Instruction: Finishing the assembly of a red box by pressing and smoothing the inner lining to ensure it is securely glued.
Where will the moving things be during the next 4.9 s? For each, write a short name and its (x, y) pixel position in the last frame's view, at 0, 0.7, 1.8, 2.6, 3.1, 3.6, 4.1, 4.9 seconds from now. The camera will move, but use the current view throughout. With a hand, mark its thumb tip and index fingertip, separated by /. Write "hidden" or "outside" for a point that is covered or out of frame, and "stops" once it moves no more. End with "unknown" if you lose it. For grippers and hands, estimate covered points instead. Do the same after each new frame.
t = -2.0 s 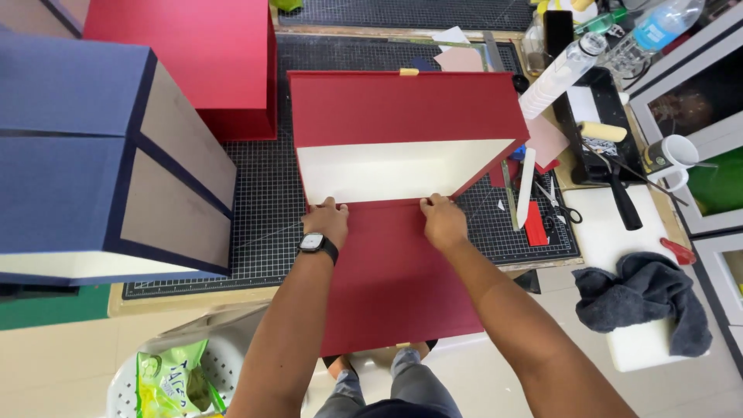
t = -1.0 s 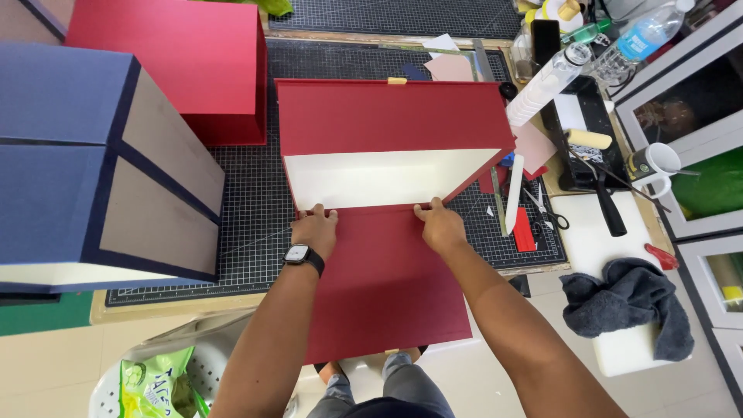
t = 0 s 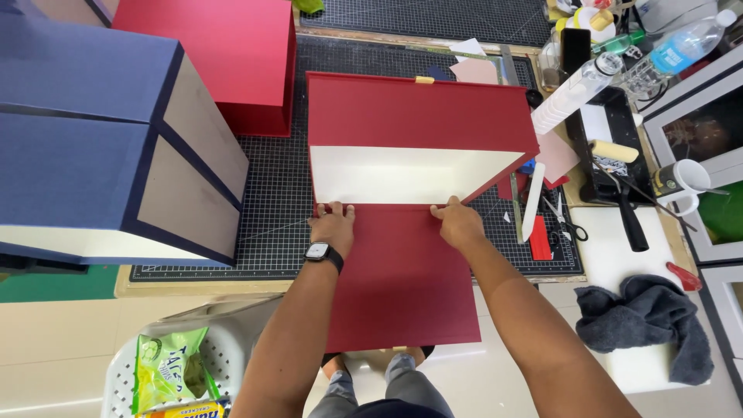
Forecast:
left hand: (340, 225)/(351, 209) (340, 221)/(352, 208) (357, 203)/(342, 205) (347, 218)/(351, 208) (341, 226)/(351, 209) (361, 207)/(342, 200) (345, 222)/(357, 207) (346, 220)/(356, 209)

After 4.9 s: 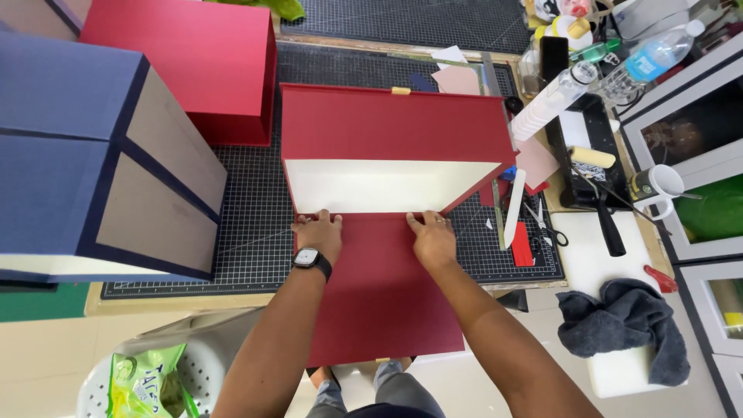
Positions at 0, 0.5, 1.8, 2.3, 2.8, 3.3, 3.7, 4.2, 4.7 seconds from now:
left hand: (328, 229)/(339, 217) (332, 226)/(338, 216) (345, 214)/(330, 214) (343, 214)/(329, 214) (338, 218)/(333, 224) (345, 213)/(334, 217) (345, 210)/(333, 213) (342, 217)/(336, 221) (334, 218)/(340, 223)

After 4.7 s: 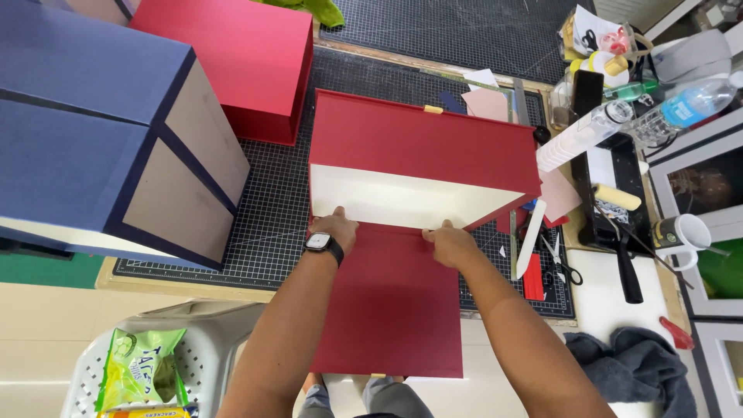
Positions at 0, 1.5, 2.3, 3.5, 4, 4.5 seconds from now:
left hand: (348, 227)/(353, 232) (344, 222)/(336, 214) (345, 235)/(344, 222) (349, 228)/(346, 222) (346, 225)/(343, 219) (343, 221)/(341, 216)
right hand: (437, 252)/(423, 240) (433, 254)/(421, 239) (411, 223)/(428, 204) (411, 227)/(428, 200) stops

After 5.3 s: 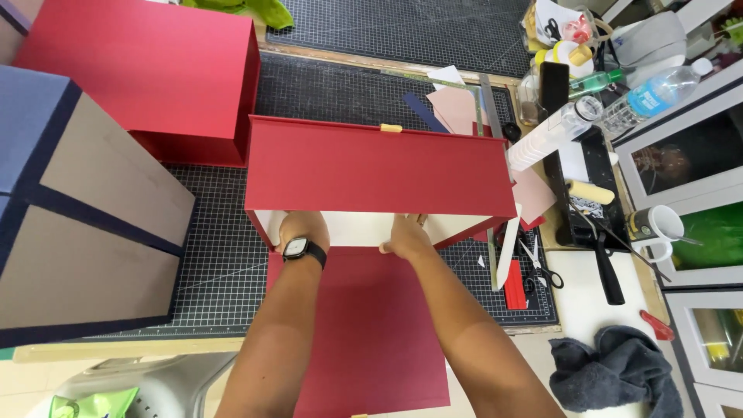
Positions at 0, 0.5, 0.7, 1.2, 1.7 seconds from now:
left hand: (305, 234)/(302, 232) (304, 226)/(292, 218) (303, 224)/(295, 218) (310, 226)/(295, 213) (323, 241)/(298, 211)

